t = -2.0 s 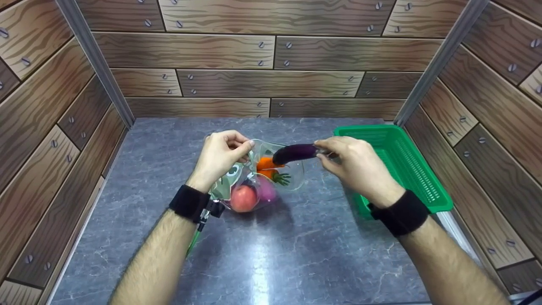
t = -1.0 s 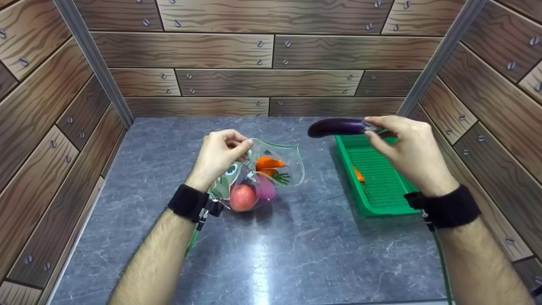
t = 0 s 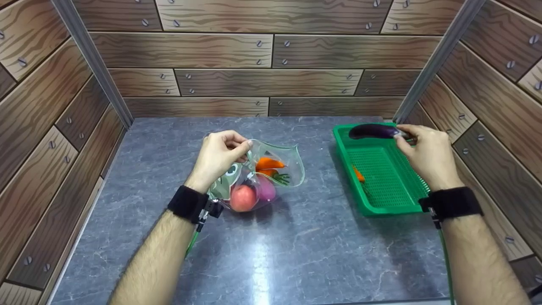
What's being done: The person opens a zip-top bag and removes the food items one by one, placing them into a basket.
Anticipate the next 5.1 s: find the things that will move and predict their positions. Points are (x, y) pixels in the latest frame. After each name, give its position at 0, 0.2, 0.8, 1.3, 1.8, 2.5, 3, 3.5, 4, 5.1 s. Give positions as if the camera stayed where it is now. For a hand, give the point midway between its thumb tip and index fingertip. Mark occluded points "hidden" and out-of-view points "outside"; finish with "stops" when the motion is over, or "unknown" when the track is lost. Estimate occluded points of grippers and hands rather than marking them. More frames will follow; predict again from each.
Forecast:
dark purple eggplant: (376, 130) (379, 137) (377, 154) (374, 162) (371, 167) (368, 170) stops
right hand: (401, 135) (403, 141) (397, 156) (392, 164) (394, 184) (389, 192) (374, 171) (357, 161) (339, 157) (288, 172)

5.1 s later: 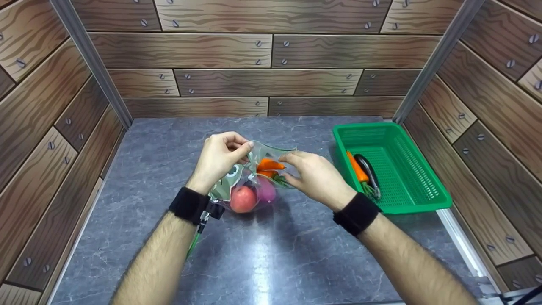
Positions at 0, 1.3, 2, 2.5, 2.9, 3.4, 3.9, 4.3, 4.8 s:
magenta sweet potato: (266, 191) (266, 191) (262, 195) (267, 192) (267, 192) (268, 192) (270, 189) (271, 183) (274, 170)
right hand: (288, 172) (271, 191) (276, 202) (282, 198) (284, 195) (281, 194) (277, 192) (279, 186) (283, 170)

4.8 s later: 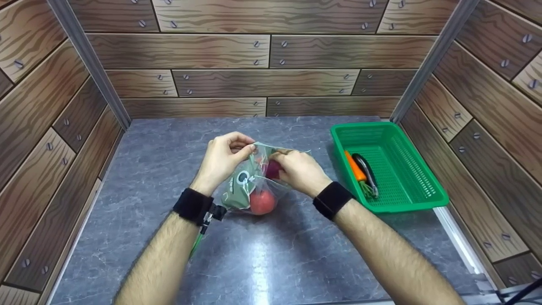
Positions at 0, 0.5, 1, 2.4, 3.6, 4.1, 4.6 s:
magenta sweet potato: (273, 169) (273, 160) (275, 158) (298, 137) (349, 114) (363, 119) (375, 127)
right hand: (282, 170) (287, 161) (291, 157) (324, 136) (375, 117) (386, 122) (396, 130)

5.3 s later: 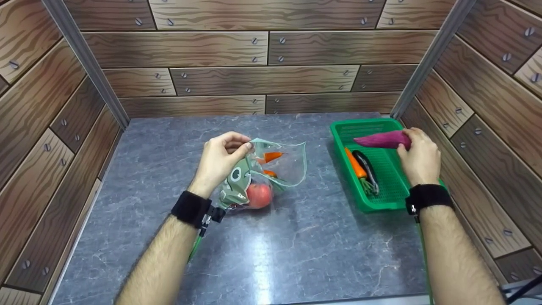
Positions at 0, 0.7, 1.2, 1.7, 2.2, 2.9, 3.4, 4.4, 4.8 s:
magenta sweet potato: (385, 140) (389, 154) (388, 161) (384, 167) (386, 174) stops
right hand: (406, 141) (409, 155) (407, 167) (405, 179) (396, 165) (360, 151) (337, 153) (289, 173) (282, 171)

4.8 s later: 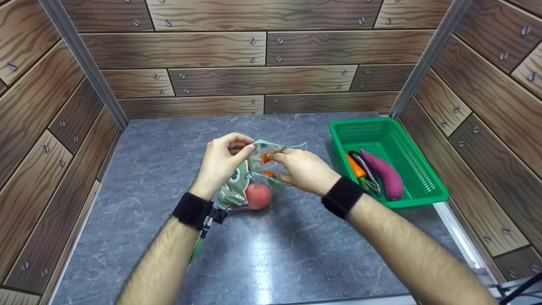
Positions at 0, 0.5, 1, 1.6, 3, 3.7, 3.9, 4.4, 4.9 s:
orange carrot with green top: (267, 158) (267, 158) (267, 157) (268, 165) (273, 159) (277, 156) (279, 156) (286, 152) (299, 145)
right hand: (280, 171) (280, 168) (279, 171) (281, 174) (293, 165) (299, 158) (303, 156) (315, 152) (330, 145)

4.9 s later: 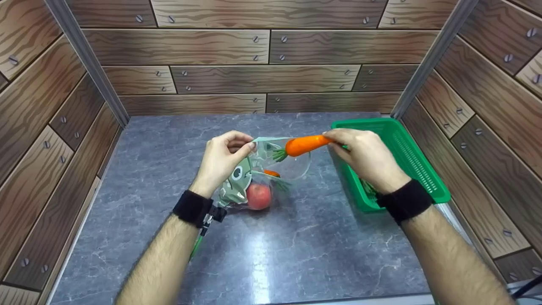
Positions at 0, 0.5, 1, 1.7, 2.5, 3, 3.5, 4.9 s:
orange carrot with green top: (303, 145) (323, 135) (340, 130) (359, 124) (376, 131) (372, 142) (371, 149) (370, 175)
right hand: (333, 145) (354, 135) (371, 130) (388, 127) (403, 135) (396, 146) (394, 152) (376, 151)

